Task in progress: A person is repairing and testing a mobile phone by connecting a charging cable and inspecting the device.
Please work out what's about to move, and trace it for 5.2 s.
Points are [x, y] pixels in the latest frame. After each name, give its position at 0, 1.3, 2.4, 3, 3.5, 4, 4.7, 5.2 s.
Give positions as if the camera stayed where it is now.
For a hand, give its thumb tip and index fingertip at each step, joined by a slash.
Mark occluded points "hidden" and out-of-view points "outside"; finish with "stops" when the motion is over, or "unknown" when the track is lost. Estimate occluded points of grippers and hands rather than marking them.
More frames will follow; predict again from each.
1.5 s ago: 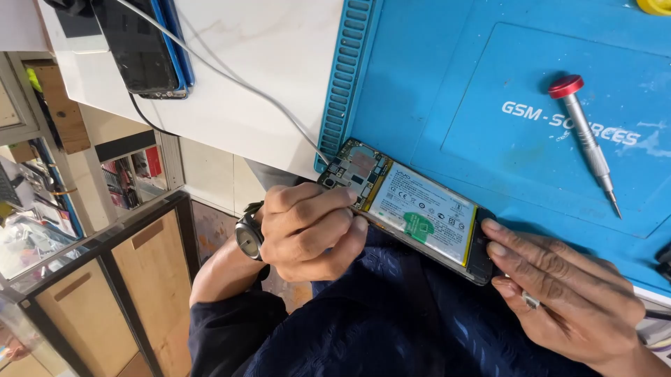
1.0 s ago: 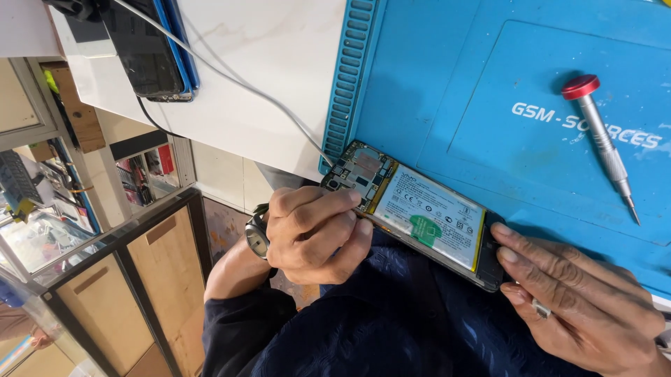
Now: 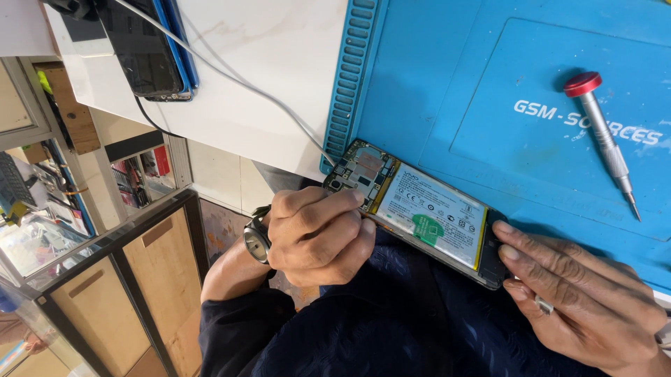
opened smartphone with exposed battery: [420, 212] [420, 203] [420, 202] [428, 205] [430, 224] [430, 244] [418, 241] [411, 240]
white charging cable: [301, 126] [329, 122] [419, 240] [418, 238] [387, 209] [394, 210] [388, 226] [396, 234]
left hand: [360, 217]/[371, 233] [357, 202]/[365, 216] [347, 197]/[364, 213] [341, 204]/[372, 212] [365, 220]/[381, 217] [373, 222]/[377, 219] [372, 224]/[370, 228] [371, 233]/[374, 223]
right hand: [509, 293]/[504, 249] [526, 262]/[544, 250] [585, 266]/[555, 237] [563, 252]/[553, 243] [560, 267]/[543, 242] [542, 267]/[543, 251] [479, 270]/[457, 249] [447, 277]/[434, 218]

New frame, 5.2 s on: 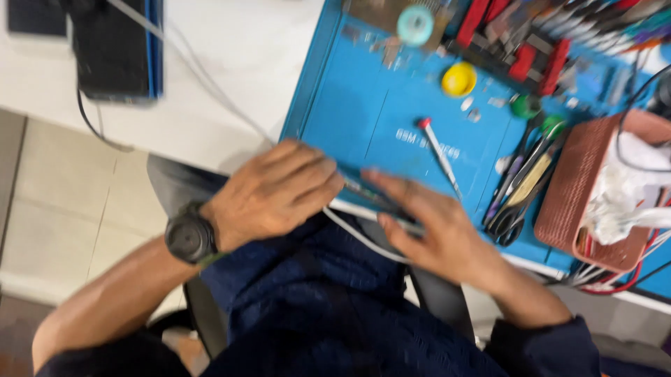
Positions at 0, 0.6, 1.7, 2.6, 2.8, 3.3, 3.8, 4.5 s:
opened smartphone with exposed battery: [359, 188] [355, 191] [357, 176] [358, 174] [355, 180] [363, 201] [359, 198] [363, 202]
left hand: [337, 179]/[336, 176] [334, 176]/[333, 181] [334, 185]/[335, 185] [334, 182]/[336, 180] [335, 181]/[335, 181] [342, 180]/[333, 184] [329, 182]/[334, 188] [327, 181]/[335, 190]
right hand: [379, 221]/[370, 176] [360, 204]/[352, 143] [367, 214]/[380, 121] [363, 197]/[355, 120] [362, 206]/[352, 129] [404, 237]/[411, 200] [413, 222]/[410, 214] [406, 229]/[405, 209]

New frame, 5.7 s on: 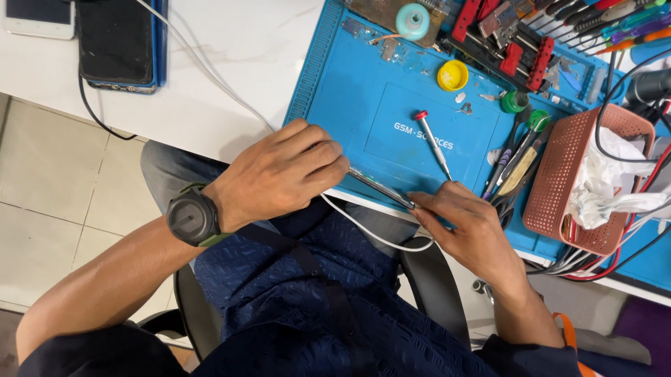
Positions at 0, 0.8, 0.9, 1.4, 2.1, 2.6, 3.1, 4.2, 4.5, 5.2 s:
opened smartphone with exposed battery: [365, 180] [367, 176] [368, 175] [365, 174] [371, 160] [373, 160] [266, 165] [226, 246] [230, 225] [232, 224]
white charging cable: [330, 203] [335, 203] [336, 202] [331, 200] [335, 199] [338, 201] [198, 99] [226, 156] [269, 168] [251, 154]
left hand: [339, 156]/[342, 170] [332, 143]/[338, 158] [338, 146]/[339, 159] [331, 142]/[339, 157] [322, 137]/[344, 139] [325, 132]/[339, 145] [285, 209]/[291, 137] [219, 272]/[234, 227] [213, 255]/[234, 235] [219, 240]/[236, 209]
right hand: [410, 209]/[406, 199] [415, 209]/[417, 200] [415, 207]/[418, 198] [414, 206]/[417, 201] [386, 184]/[386, 159] [383, 182]/[384, 160] [305, 243]/[303, 210] [254, 238]/[249, 224] [242, 234]/[230, 218] [244, 220]/[236, 206]

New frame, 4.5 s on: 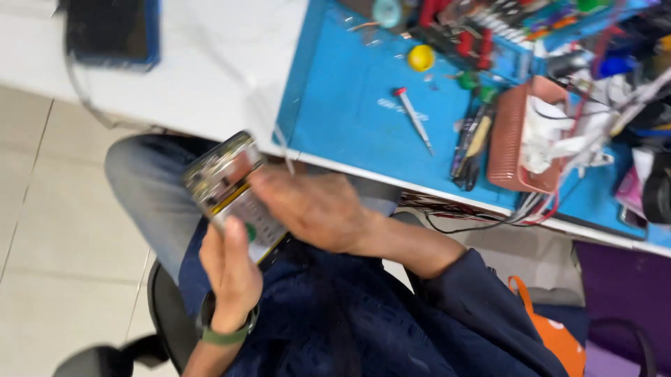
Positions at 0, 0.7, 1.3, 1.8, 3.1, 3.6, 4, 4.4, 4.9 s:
opened smartphone with exposed battery: [241, 199] [249, 194] [280, 192] [276, 195] [219, 296] [250, 259] [244, 258] [225, 244] [289, 239]
white charging cable: [279, 136] [266, 119] [271, 126] [276, 123] [170, 163] [170, 163] [170, 163] [170, 163] [239, 167]
left hand: [229, 229]/[244, 211] [240, 208]/[247, 180] [268, 204]/[287, 211] [268, 201]/[280, 234] [216, 298]/[246, 282] [247, 260]/[273, 246] [242, 262]/[274, 248] [224, 250]/[256, 233] [293, 244]/[310, 216]
right hand: [265, 197]/[254, 180] [271, 179]/[269, 160] [306, 176]/[304, 154] [294, 174]/[300, 166] unknown

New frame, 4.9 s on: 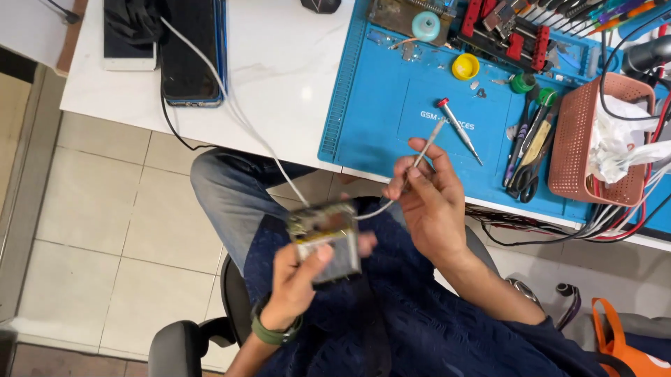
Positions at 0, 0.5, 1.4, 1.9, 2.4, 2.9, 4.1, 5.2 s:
opened smartphone with exposed battery: [326, 244] [367, 162] [398, 139] stops
white charging cable: [288, 180] [316, 169] [290, 124] [294, 123] [294, 128] [293, 131] [293, 139] [295, 137]
left hand: [328, 248]/[347, 224] [375, 159]/[345, 127] [370, 130]/[375, 135] [370, 135]/[374, 146] [373, 133]/[378, 146] [376, 133]/[379, 143] [371, 136]/[376, 145] [371, 135]/[376, 147]
right hand: [413, 170]/[409, 147] [384, 228]/[413, 176] [418, 176]/[422, 153] [428, 175]/[424, 153] [426, 182]/[429, 156] [426, 183]/[427, 156] [425, 189]/[420, 158] [425, 184]/[423, 155]

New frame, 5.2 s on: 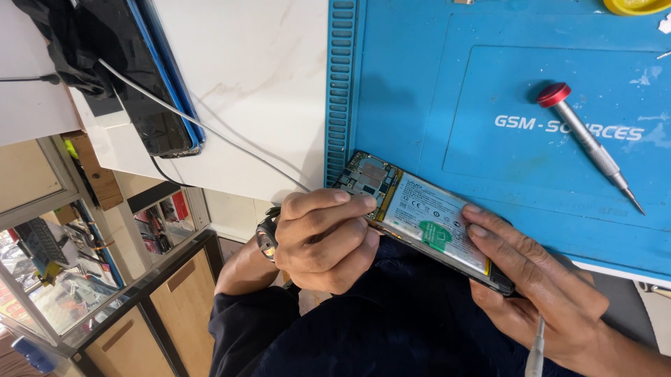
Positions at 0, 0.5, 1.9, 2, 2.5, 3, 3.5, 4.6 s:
opened smartphone with exposed battery: [425, 220] [427, 219] [426, 210] [428, 210] [429, 211] [430, 212] [434, 217] [425, 239]
white charging cable: [294, 181] [295, 181] [347, 173] [349, 171] [429, 247] [428, 244] [428, 251] [394, 279]
left hand: [362, 231]/[375, 243] [371, 225]/[378, 241] [363, 203]/[372, 221] [367, 206]/[373, 220] [362, 208]/[371, 219] [363, 204]/[375, 220] [364, 214]/[382, 224] [372, 235]/[384, 237]
right hand: [471, 286]/[478, 230] [476, 288]/[483, 232] [547, 279]/[578, 229] [547, 276]/[576, 239] [544, 250]/[551, 241] [553, 245]/[547, 239] [587, 265]/[551, 246] [477, 292]/[475, 247]

